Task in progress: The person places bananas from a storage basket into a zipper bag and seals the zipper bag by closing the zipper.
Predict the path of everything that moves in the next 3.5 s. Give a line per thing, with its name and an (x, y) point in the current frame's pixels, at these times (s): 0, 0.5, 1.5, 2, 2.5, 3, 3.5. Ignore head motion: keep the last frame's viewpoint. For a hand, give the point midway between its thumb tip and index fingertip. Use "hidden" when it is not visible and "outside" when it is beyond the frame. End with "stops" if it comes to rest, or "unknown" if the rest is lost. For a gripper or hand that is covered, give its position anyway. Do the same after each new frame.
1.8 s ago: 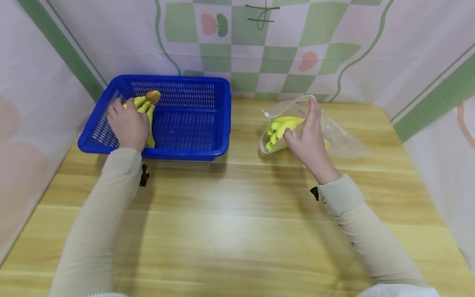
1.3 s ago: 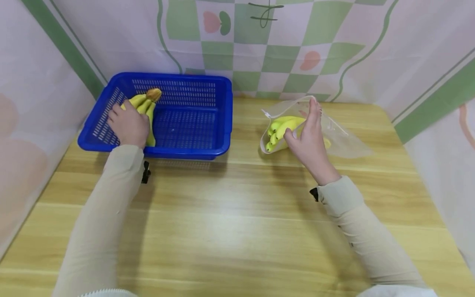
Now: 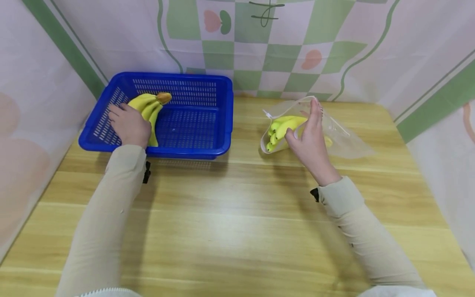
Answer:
banana bunch with brown stem: (147, 113) (150, 111) (154, 112) (154, 112) (154, 112) (155, 105) (167, 95)
left hand: (141, 111) (150, 107) (151, 112) (148, 110) (148, 108) (148, 103) (160, 95)

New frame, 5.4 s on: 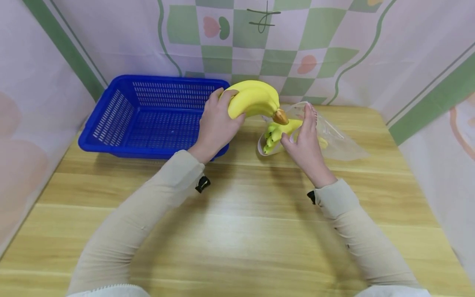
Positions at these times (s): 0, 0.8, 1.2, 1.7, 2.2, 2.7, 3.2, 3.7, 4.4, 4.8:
banana bunch with brown stem: hidden (268, 106) (268, 114) (268, 117) (268, 114) (277, 124) (277, 124) (277, 122) (277, 118) (280, 122)
clear zipper bag: hidden (318, 135) (320, 136) (322, 134) (325, 133) stops

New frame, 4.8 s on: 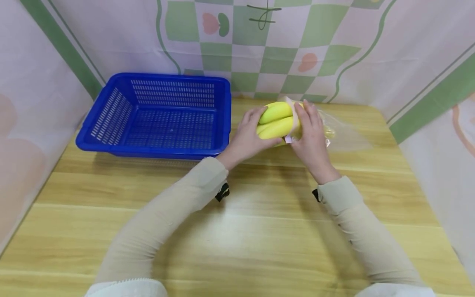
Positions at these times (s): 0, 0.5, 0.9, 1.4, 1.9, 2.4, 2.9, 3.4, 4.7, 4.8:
banana bunch with brown stem: (281, 120) (283, 118) (283, 118) (283, 121) (281, 119) (286, 119) (291, 118) (293, 115) (322, 108) (319, 110)
clear zipper bag: (329, 130) (324, 129) (322, 129) (316, 128) (312, 128) (310, 127) (308, 126) (306, 124) (316, 108) (313, 109)
left hand: (285, 122) (280, 123) (280, 121) (284, 124) (275, 124) (278, 125) (281, 125) (281, 122) (267, 103) (266, 98)
right hand: (302, 120) (308, 118) (308, 120) (299, 124) (299, 123) (300, 123) (299, 120) (300, 118) (360, 75) (360, 70)

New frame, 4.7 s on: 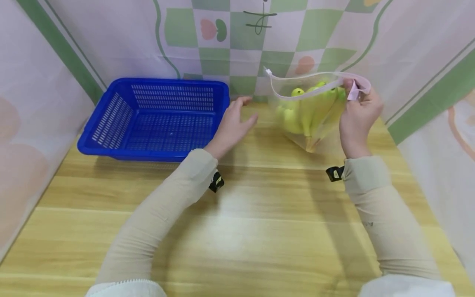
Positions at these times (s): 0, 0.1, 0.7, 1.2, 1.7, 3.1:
banana bunch with brown stem: (318, 110) (315, 111) (298, 119) (284, 126) (285, 123) (286, 127)
clear zipper bag: (312, 110) (309, 111) (291, 117) (279, 121) stops
yellow banana bunch: (292, 118) (283, 118) (259, 132) (250, 140) (253, 134) (257, 136)
left hand: (264, 105) (263, 100) (263, 86) (255, 92) (256, 89) (262, 81)
right hand: (354, 77) (354, 72) (349, 66) (348, 77) (355, 80) (367, 58)

